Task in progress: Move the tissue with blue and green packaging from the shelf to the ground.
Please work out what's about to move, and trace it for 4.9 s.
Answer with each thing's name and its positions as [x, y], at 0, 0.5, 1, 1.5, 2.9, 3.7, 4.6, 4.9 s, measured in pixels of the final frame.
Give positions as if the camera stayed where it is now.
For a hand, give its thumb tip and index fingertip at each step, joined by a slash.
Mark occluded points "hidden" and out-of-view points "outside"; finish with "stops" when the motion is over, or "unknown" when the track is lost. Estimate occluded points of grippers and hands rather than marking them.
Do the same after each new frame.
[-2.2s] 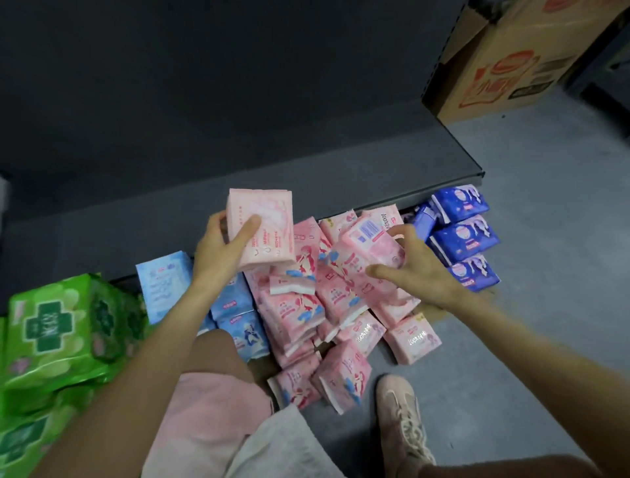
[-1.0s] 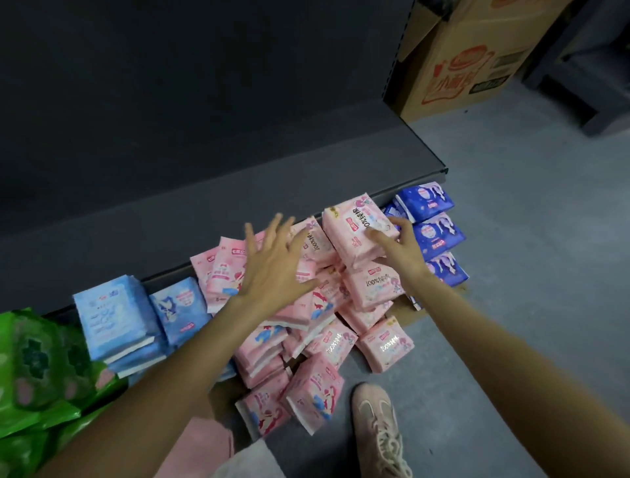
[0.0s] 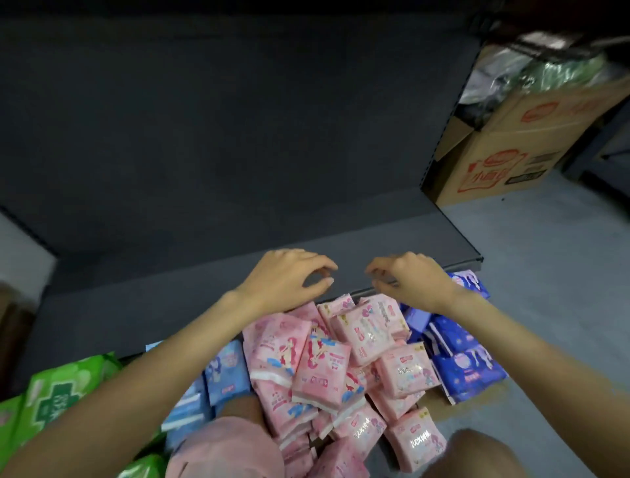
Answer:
pale pink tissue pack: hidden outside outside outside [198, 366] [408, 431] hidden hidden
left hand: [335, 274]/[339, 263] outside outside outside [201, 374]/[180, 326] [337, 381]/[328, 350] [94, 426]/[83, 399] [7, 444]/outside
right hand: [373, 277]/[366, 269] outside outside outside [214, 373]/[233, 324] [411, 431]/[420, 410] [179, 404]/[165, 391] [70, 399]/[66, 361]

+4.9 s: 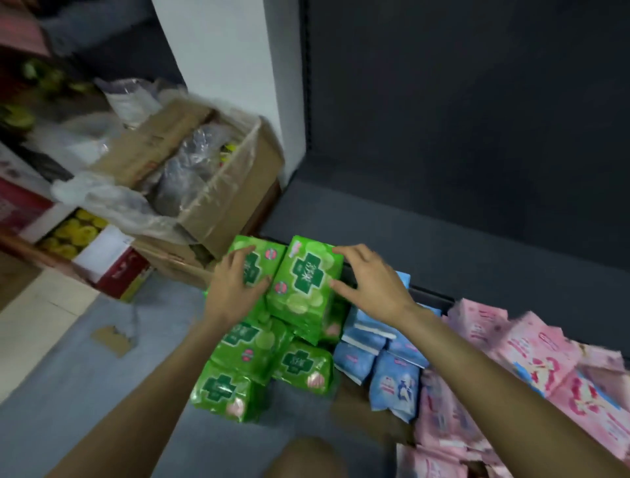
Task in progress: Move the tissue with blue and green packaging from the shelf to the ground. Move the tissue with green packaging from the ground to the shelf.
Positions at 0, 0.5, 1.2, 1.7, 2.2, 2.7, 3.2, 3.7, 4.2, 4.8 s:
green tissue pack: [254, 264] [251, 277] [177, 140] outside outside outside hidden hidden hidden hidden
green tissue pack: [305, 281] [305, 281] [305, 281] [305, 281] [305, 281] [305, 281] [305, 281] [302, 273] [302, 287] [265, 250]
green tissue pack: [246, 343] [246, 343] [246, 343] [246, 343] [246, 343] [246, 343] [246, 343] [247, 329] [245, 338] [243, 333]
left hand: [271, 279]/[253, 252] [252, 275]/[237, 264] [177, 169]/[168, 106] unknown
right hand: [328, 277]/[333, 243] [294, 310]/[289, 253] [212, 148]/[232, 85] unknown

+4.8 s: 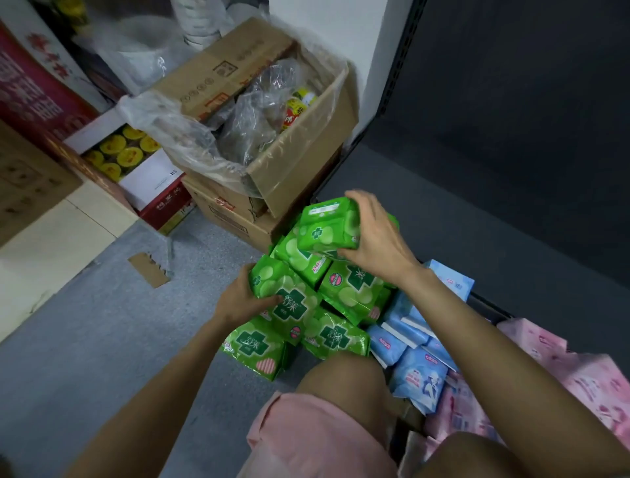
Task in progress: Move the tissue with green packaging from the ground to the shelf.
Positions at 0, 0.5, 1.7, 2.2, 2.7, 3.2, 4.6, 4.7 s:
green tissue pack: [335, 227] [376, 206] hidden hidden hidden hidden hidden hidden
green tissue pack: [285, 299] [243, 215] hidden hidden hidden hidden hidden hidden
green tissue pack: [303, 256] [303, 256] [303, 256] [303, 256] [303, 256] [303, 256] [289, 255] [302, 260]
green tissue pack: [354, 288] [354, 288] [354, 288] [354, 288] [354, 288] [354, 288] [347, 262] [364, 256]
left hand: [281, 298]/[257, 266] [229, 221]/[201, 144] unknown
right hand: [339, 254]/[345, 195] [375, 238]/[385, 177] unknown

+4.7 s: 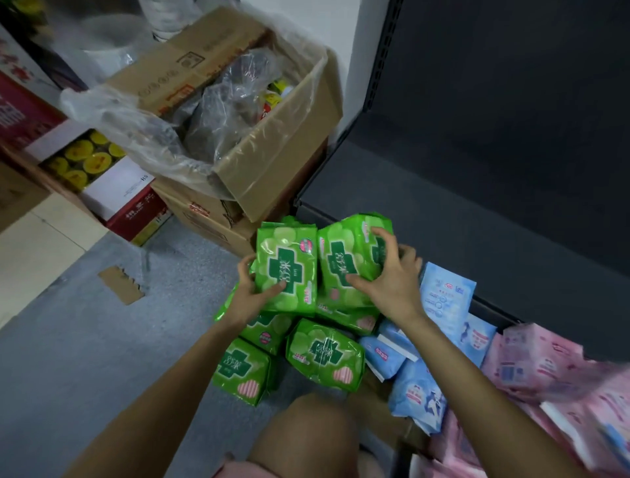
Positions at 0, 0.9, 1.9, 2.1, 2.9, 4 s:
green tissue pack: [286, 268] [288, 15] hidden hidden hidden hidden
green tissue pack: [352, 261] [544, 175] hidden hidden hidden hidden
left hand: [282, 284]/[260, 258] [281, 152]/[256, 36] unknown
right hand: [346, 277]/[369, 230] [506, 226]/[535, 137] unknown

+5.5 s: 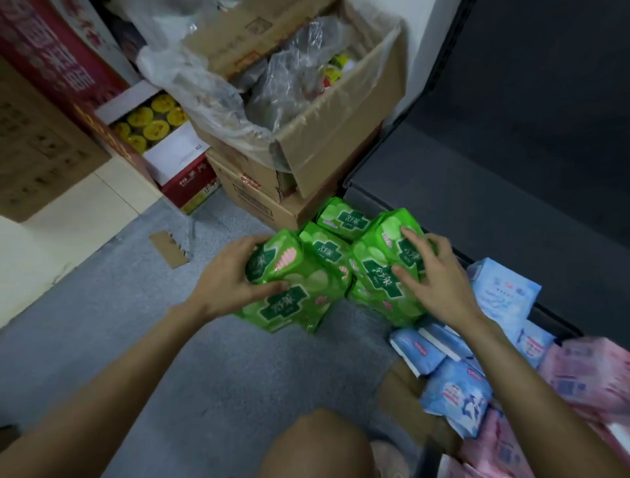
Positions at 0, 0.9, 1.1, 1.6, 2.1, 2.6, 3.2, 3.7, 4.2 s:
green tissue pack: [285, 282] [317, 218] [377, 101] hidden hidden hidden hidden hidden hidden
green tissue pack: [390, 267] [440, 239] [583, 206] hidden hidden hidden hidden hidden hidden
left hand: [287, 283]/[274, 237] [314, 244]/[295, 172] [368, 146]/[329, 8] unknown
right hand: [394, 265]/[402, 227] [437, 259]/[474, 200] [545, 258]/[582, 163] unknown

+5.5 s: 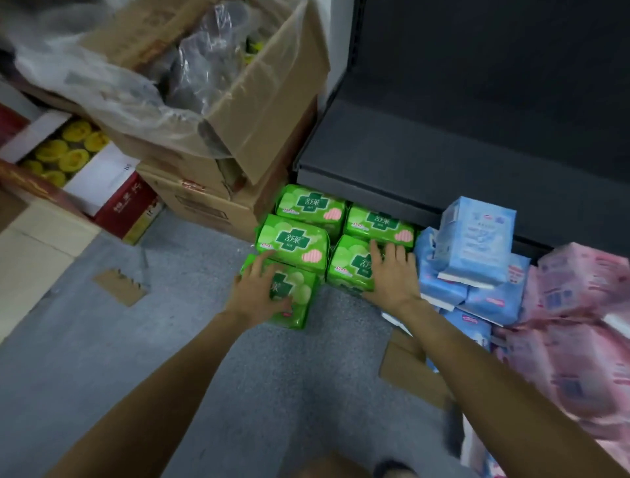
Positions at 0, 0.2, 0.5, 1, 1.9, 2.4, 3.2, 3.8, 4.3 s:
green tissue pack: [281, 290] [283, 294] [273, 320] [249, 315] hidden hidden hidden hidden hidden
green tissue pack: [359, 265] [357, 273] [347, 299] [353, 297] hidden hidden hidden hidden hidden
left hand: [298, 303]/[282, 264] [287, 300]/[242, 254] [277, 324]/[239, 293] [251, 321]/[220, 294] unknown
right hand: [359, 291]/[376, 238] [361, 293]/[377, 252] [350, 310]/[364, 263] [363, 316]/[387, 253] unknown

